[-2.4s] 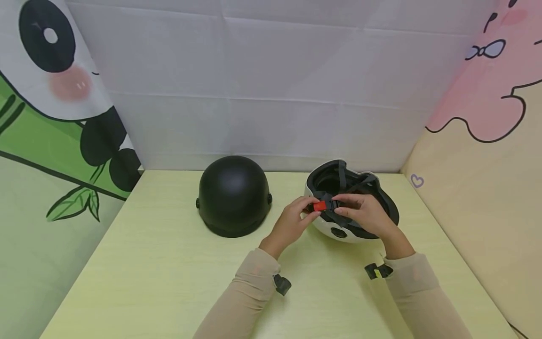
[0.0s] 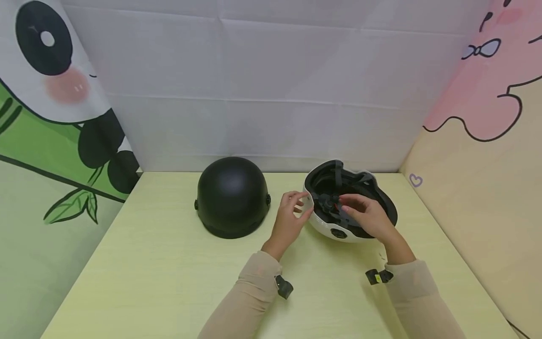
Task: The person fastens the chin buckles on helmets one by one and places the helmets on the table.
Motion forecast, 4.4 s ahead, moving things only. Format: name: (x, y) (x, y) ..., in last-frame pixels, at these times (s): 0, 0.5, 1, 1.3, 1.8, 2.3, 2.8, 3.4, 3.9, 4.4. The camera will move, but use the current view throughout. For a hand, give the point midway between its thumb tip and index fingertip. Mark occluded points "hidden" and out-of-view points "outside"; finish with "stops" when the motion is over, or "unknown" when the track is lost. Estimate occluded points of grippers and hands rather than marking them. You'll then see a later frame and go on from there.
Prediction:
white helmet: (350, 202) (348, 208) (347, 207) (348, 208) (350, 208) (345, 210) (340, 213) (335, 214) stops
left hand: (304, 201) (291, 200) (295, 199) (297, 201) (300, 200) (302, 193) (301, 189) (302, 187) (301, 196) (304, 197)
right hand: (333, 203) (323, 222) (319, 228) (321, 228) (324, 228) (324, 224) (324, 222) (325, 219) (331, 212) (332, 208)

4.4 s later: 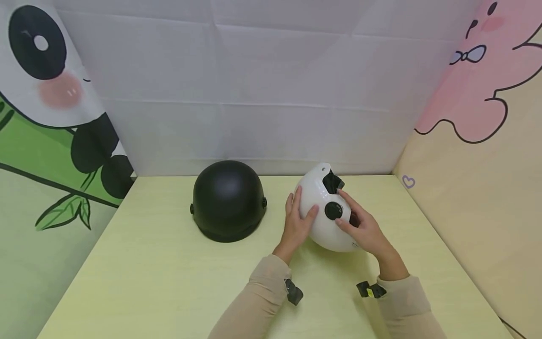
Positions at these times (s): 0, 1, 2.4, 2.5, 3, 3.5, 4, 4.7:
white helmet: (329, 209) (328, 208) (330, 206) (330, 206) (334, 208) (337, 209) (340, 212) (343, 215)
left hand: (301, 195) (301, 198) (290, 194) (292, 194) (301, 192) (307, 195) (310, 203) (322, 208)
right hand: (329, 205) (331, 204) (340, 189) (340, 189) (340, 188) (353, 186) (364, 192) (366, 195)

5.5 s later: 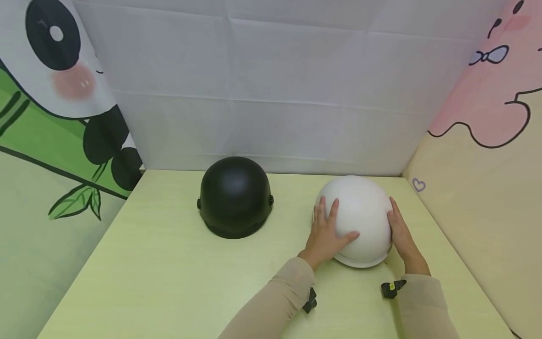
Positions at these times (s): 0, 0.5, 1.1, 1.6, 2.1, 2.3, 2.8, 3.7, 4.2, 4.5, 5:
left hand: (339, 215) (337, 212) (340, 214) (344, 219) (337, 223) (334, 224) (307, 212) (287, 206) (278, 200) (274, 200) (269, 199)
right hand: (382, 203) (378, 200) (374, 201) (374, 205) (376, 207) (377, 209) (372, 203) (351, 199) (333, 199) (324, 198) (312, 200)

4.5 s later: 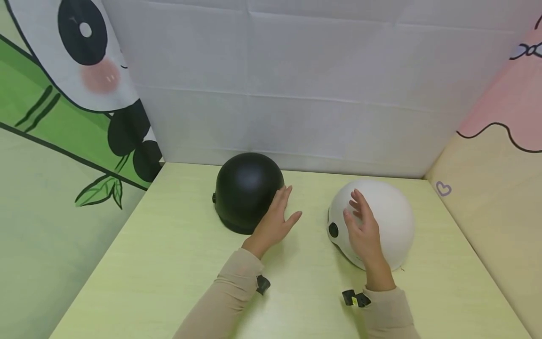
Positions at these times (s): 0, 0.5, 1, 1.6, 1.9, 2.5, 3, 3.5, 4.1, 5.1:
left hand: (289, 198) (284, 198) (281, 196) (274, 193) (271, 191) (264, 190) (258, 190) unknown
right hand: (341, 200) (328, 201) (324, 202) (311, 202) (304, 204) (293, 204) (281, 207) (274, 205) (270, 202) (268, 201)

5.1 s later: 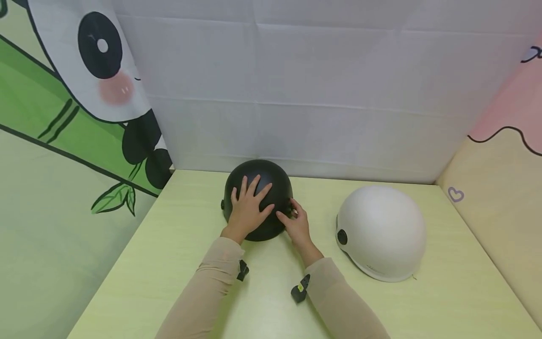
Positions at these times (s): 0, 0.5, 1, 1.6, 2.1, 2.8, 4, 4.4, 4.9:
black helmet: (258, 200) (258, 200) (259, 198) (260, 198) (261, 198) (263, 195) (276, 187) stops
right hand: (277, 204) (278, 204) (278, 202) (277, 203) (278, 202) (279, 196) (286, 179) (284, 177) (279, 174)

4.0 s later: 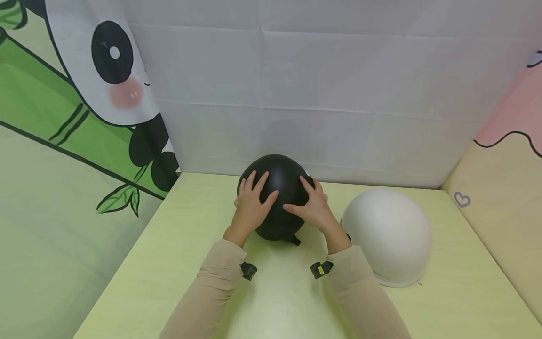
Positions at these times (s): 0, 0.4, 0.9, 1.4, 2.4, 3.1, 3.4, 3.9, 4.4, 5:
black helmet: (275, 198) (276, 197) (276, 196) (276, 196) (276, 199) (268, 202) (263, 206) (257, 213) (266, 206) (265, 205)
right hand: (286, 190) (285, 187) (279, 185) (277, 184) (287, 191) (277, 192) (269, 197) (256, 208) (265, 202) (262, 203)

